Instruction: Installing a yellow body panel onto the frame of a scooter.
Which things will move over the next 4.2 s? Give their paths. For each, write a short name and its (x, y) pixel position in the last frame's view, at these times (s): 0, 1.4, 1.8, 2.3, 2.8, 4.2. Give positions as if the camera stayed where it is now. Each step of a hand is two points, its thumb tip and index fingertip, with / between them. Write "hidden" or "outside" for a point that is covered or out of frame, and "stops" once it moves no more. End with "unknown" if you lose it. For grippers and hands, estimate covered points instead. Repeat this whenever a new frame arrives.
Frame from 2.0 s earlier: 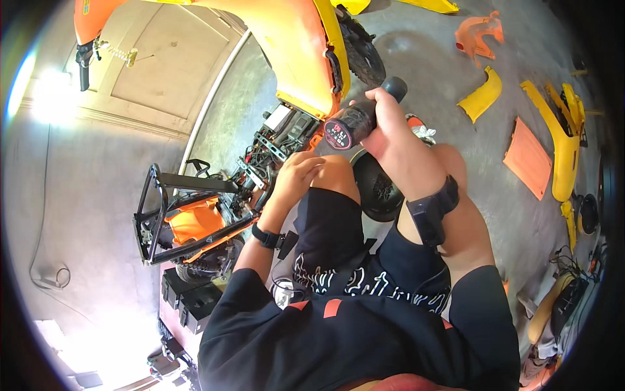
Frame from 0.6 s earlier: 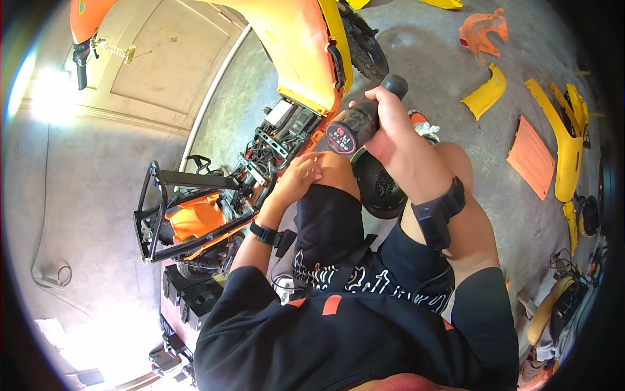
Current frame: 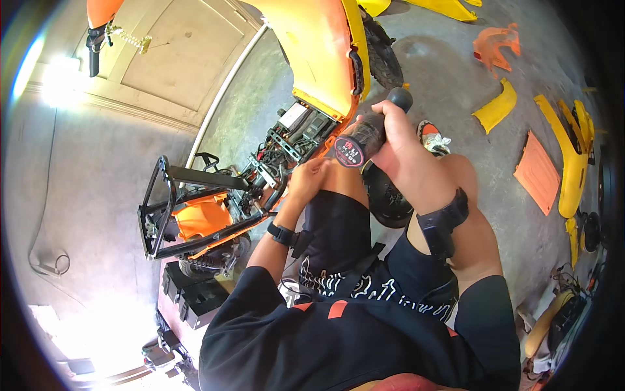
cordless drill: (370, 130) (497, 114) (489, 227) (461, 238) (461, 239) (448, 250)
left hand: (328, 167)/(320, 158) (147, 224)/(139, 217) (159, 206)/(166, 212) (156, 218)/(163, 223) (157, 217)/(164, 221) (145, 240)/(140, 240)
right hand: (374, 104)/(367, 111) (485, 86)/(470, 88) (479, 237)/(502, 220) (449, 248)/(475, 233) (447, 246)/(470, 236) (482, 155)/(484, 152)

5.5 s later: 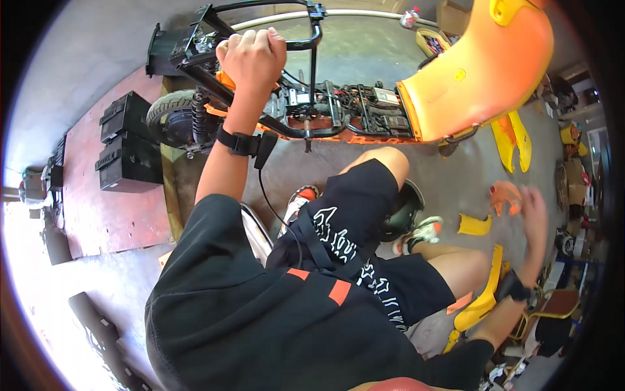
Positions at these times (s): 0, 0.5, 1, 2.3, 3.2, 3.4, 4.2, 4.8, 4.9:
scooter seat with white underside: (255, 235) (255, 235) (255, 235) (236, 245) (243, 244) (236, 251) (223, 288) (228, 281) (228, 281)
left hand: (271, 30)/(266, 42) (252, 38)/(248, 46) (241, 36)/(233, 50) (220, 271)/(207, 274) (226, 274)/(224, 276) (218, 279)/(216, 280) (222, 319)/(223, 321) (158, 128)/(160, 120) (223, 43)/(223, 37)
right hand: (524, 189)/(521, 197) (393, 214)/(394, 214) (377, 215)/(376, 215) (386, 208)/(386, 204) (384, 191)/(385, 197) (387, 193)/(387, 198) (395, 197)/(396, 203) (398, 178)/(399, 175) (401, 170)/(400, 168)

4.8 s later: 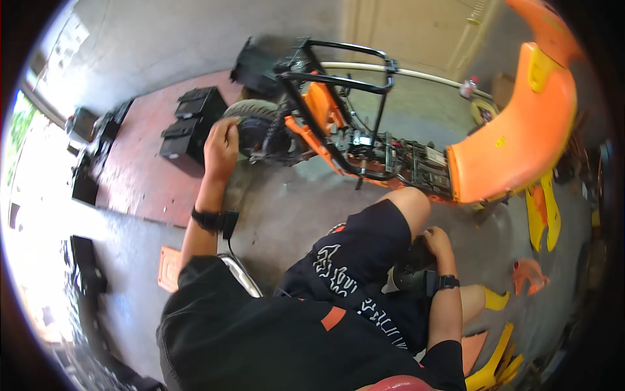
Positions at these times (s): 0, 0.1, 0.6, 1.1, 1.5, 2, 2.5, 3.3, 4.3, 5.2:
large yellow body panel with orange center: (542, 208) (542, 208) (542, 208) (542, 208) (542, 208) (542, 208) (542, 208) (542, 208) (541, 198) (557, 190)
left hand: (232, 127)/(235, 121) (308, 73)/(309, 69) (357, 90)/(337, 89) (306, 73)/(300, 65) (299, 91)/(295, 85) unknown
right hand: (427, 231)/(428, 230) (431, 222)/(431, 221) (423, 257)/(422, 259) (419, 273)/(416, 268) (432, 255)/(426, 257) outside outside (585, 229)/(583, 233) (537, 183)/(534, 188) (566, 198)/(567, 202)

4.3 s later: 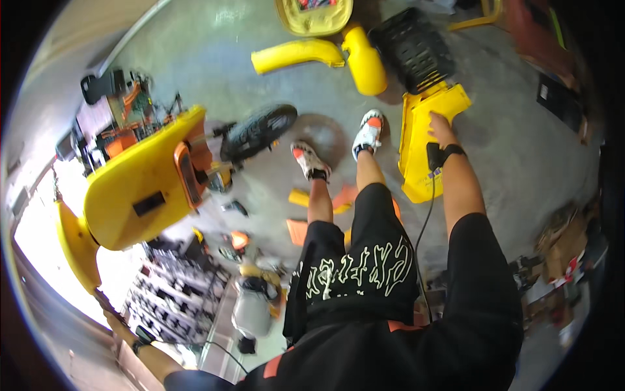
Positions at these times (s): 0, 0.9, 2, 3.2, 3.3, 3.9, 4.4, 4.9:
large yellow body panel with orange center: (426, 139) (447, 157) (300, 127) (255, 233) (252, 231) (234, 236) (227, 260) (208, 267)
left hand: (100, 310)/(101, 307) (104, 291)/(116, 292) (358, 299)/(358, 294) (245, 276)/(251, 275) (243, 276)/(249, 275) (205, 275)/(209, 273) (172, 246)/(175, 243) (168, 236)/(170, 234)
right hand: (428, 112)/(427, 114) (461, 187)/(462, 192) (303, 39)/(321, 54) (210, 251)/(238, 231) (210, 245)/(237, 227) (205, 227)/(221, 217) (222, 286)/(233, 276) (203, 289)/(216, 279)

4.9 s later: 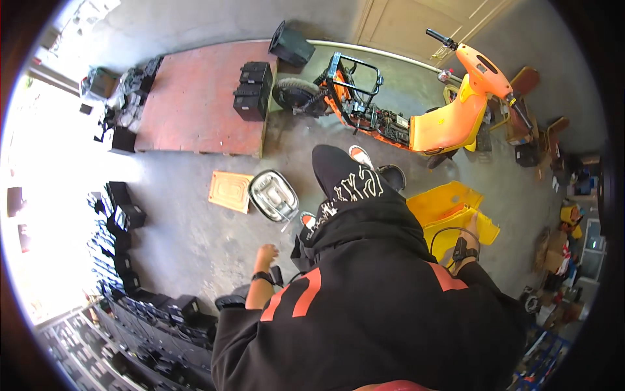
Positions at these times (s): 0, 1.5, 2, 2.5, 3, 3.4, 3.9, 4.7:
large yellow body panel with orange center: (451, 217) (418, 82) (414, 86) (415, 93) (422, 106) (416, 133) (373, 191) (362, 208)
left hand: (274, 245)/(277, 244) (241, 150)/(241, 156) (245, 162)/(247, 165) (250, 149)/(249, 154) (250, 134)/(248, 140) (263, 92)/(260, 96) (300, 68)/(301, 69) (351, 66)/(351, 65)
right hand: (477, 212)/(469, 217) (418, 78)/(431, 90) (422, 86)/(421, 100) (427, 95)/(431, 114) (435, 115)/(434, 123) (435, 135)/(432, 145) (397, 203)/(387, 204) (367, 214)/(366, 222)

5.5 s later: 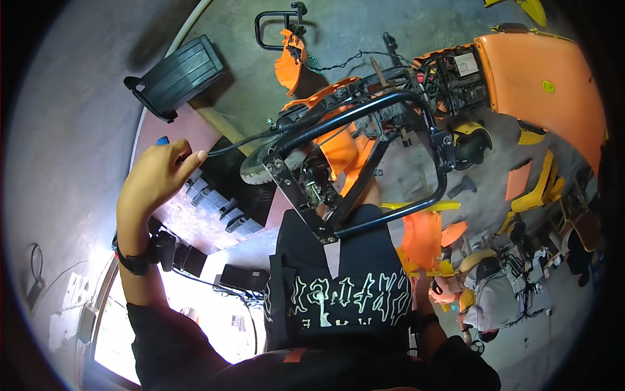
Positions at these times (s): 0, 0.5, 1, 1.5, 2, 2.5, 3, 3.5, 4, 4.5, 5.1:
large yellow body panel with orange center: (423, 239) (416, 234) (413, 234) (410, 235) (409, 234) (409, 233) (410, 225) (415, 226) (416, 226) (418, 227) (424, 237)
black cable with blue connector: (237, 145) (290, 36) (296, 7) (312, 33) (349, 73) (316, 82) (370, 222) outside (282, 218) (277, 199) (277, 199)
left hand: (202, 155)/(179, 163) (229, 52)/(242, 69) (282, 13)/(297, 22) (306, 92)/(302, 77) (321, 98)/(302, 80) (318, 172)/(323, 149) (419, 293)/(424, 281) (292, 373)/(282, 364) (224, 219)/(230, 231) (288, 204)/(298, 216) (283, 51)/(300, 37)
right hand: (419, 269)/(421, 265) (417, 260)/(415, 260) (406, 265)/(410, 257) (403, 263)/(406, 256) (402, 262)/(404, 258) (400, 261)/(402, 256) (399, 256)/(402, 251) (410, 250)/(411, 244) (415, 254)/(413, 248) (417, 255)/(414, 259) (420, 274)/(417, 272)

